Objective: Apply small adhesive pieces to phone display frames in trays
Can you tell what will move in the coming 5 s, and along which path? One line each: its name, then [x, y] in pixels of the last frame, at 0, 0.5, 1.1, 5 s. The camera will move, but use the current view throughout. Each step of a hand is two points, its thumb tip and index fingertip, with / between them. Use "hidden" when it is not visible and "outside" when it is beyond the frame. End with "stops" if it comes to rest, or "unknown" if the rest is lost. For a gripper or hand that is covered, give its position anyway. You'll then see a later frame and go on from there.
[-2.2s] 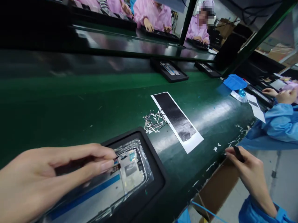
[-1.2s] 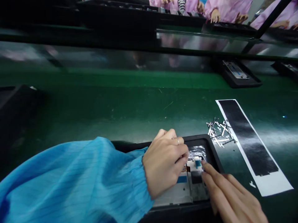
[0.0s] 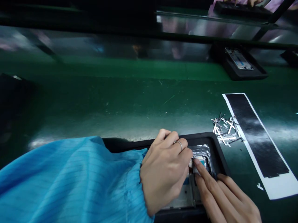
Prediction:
black tray with phone display frame: [182, 178] [182, 178] [182, 178] [178, 164]

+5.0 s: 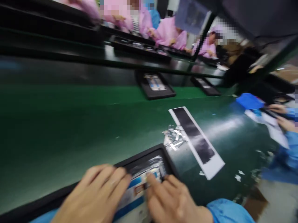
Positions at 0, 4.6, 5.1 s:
black tweezers: hidden [229, 154] [217, 156]
black tray with yellow-tabbed phone frame: hidden [147, 201] [168, 153]
right hand: [154, 201]/[145, 193] [216, 149]/[213, 148] [209, 147]/[205, 146]

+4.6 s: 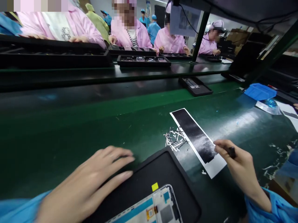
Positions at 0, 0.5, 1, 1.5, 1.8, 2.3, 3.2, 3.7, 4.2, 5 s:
black tweezers: [230, 151] [217, 154] [208, 156] [247, 166] [246, 165] [252, 162] [241, 154] [243, 153] [245, 159] [245, 159]
black tray with yellow-tabbed phone frame: [149, 195] [169, 210] stops
small flex cable strip: hidden hidden [196, 148] [208, 153] [233, 171] hidden hidden hidden [207, 160] [208, 162]
left hand: [138, 163]/[146, 160] [183, 140]/[182, 144] [192, 145]/[191, 151] [208, 152]/[220, 153] [232, 164]/[244, 177] [205, 165]/[207, 170] [212, 166]/[211, 168] [211, 166]/[211, 169] [205, 157]/[210, 165] [216, 171]/[213, 176]
right hand: [217, 147]/[214, 146] [209, 145]/[204, 144] [200, 148]/[197, 153] [219, 160]/[217, 167] [228, 170]/[219, 176] [229, 158]/[231, 165] [224, 152]/[224, 156] [227, 153]/[227, 156] [227, 156]/[226, 160] [225, 156]/[224, 161]

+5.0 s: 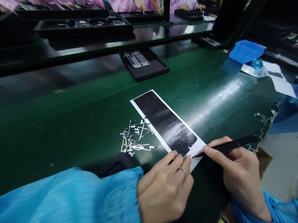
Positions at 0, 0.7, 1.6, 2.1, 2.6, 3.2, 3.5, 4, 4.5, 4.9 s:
black tweezers: [227, 146] [232, 157] [227, 180] hidden hidden hidden [137, 214] [139, 214] [135, 210] [129, 210]
small flex cable strip: [183, 158] [185, 160] [179, 157] [129, 211] hidden outside outside outside outside hidden
left hand: [190, 173]/[190, 171] [185, 162]/[194, 170] [177, 148]/[176, 150] unknown
right hand: [203, 146]/[203, 152] [205, 157]/[205, 154] [198, 165]/[192, 160] unknown

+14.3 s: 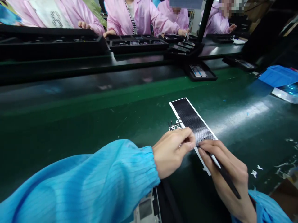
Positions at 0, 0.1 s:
black tweezers: [221, 172] [231, 168]
small flex cable strip: [195, 147] [190, 136]
right hand: [203, 152]/[198, 152] [209, 151]/[206, 152]

